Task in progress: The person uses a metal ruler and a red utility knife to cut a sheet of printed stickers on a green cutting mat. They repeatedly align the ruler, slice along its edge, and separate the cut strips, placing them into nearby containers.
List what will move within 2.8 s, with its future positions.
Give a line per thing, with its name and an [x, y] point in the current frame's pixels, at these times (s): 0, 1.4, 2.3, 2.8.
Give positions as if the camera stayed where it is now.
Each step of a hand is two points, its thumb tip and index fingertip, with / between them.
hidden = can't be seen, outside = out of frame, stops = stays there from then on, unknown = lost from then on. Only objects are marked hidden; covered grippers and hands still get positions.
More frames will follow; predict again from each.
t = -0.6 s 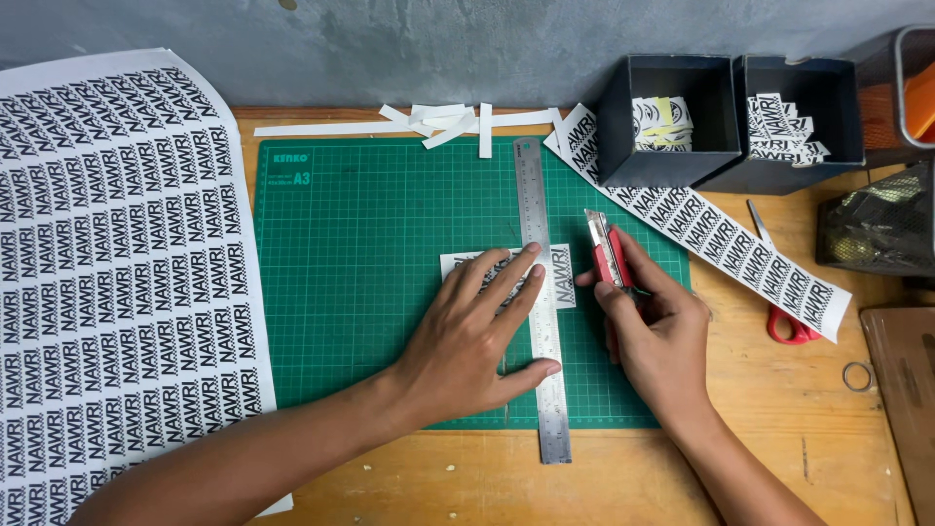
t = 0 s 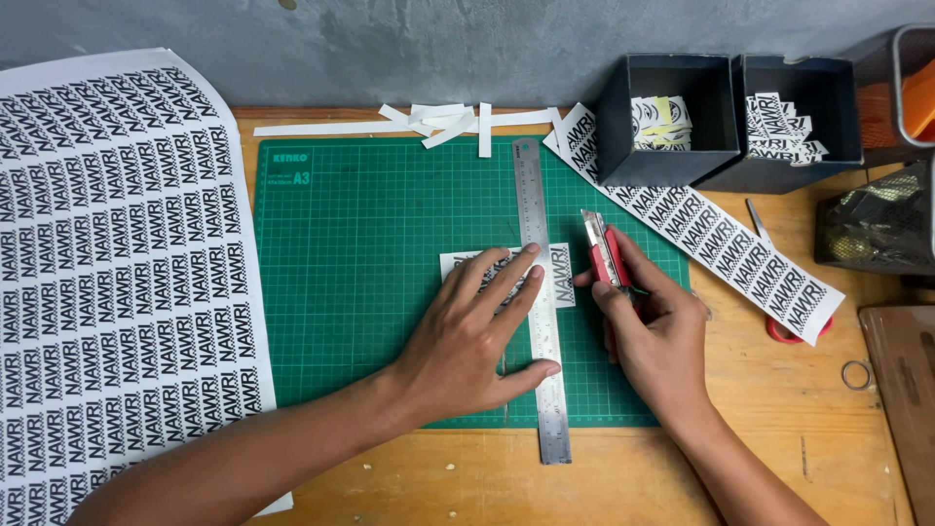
red utility knife: [605, 263] [603, 264] [561, 279] [565, 331]
right hand: [602, 281]/[611, 226] [599, 283]/[607, 225] [573, 312]/[571, 252] [576, 380]/[576, 311]

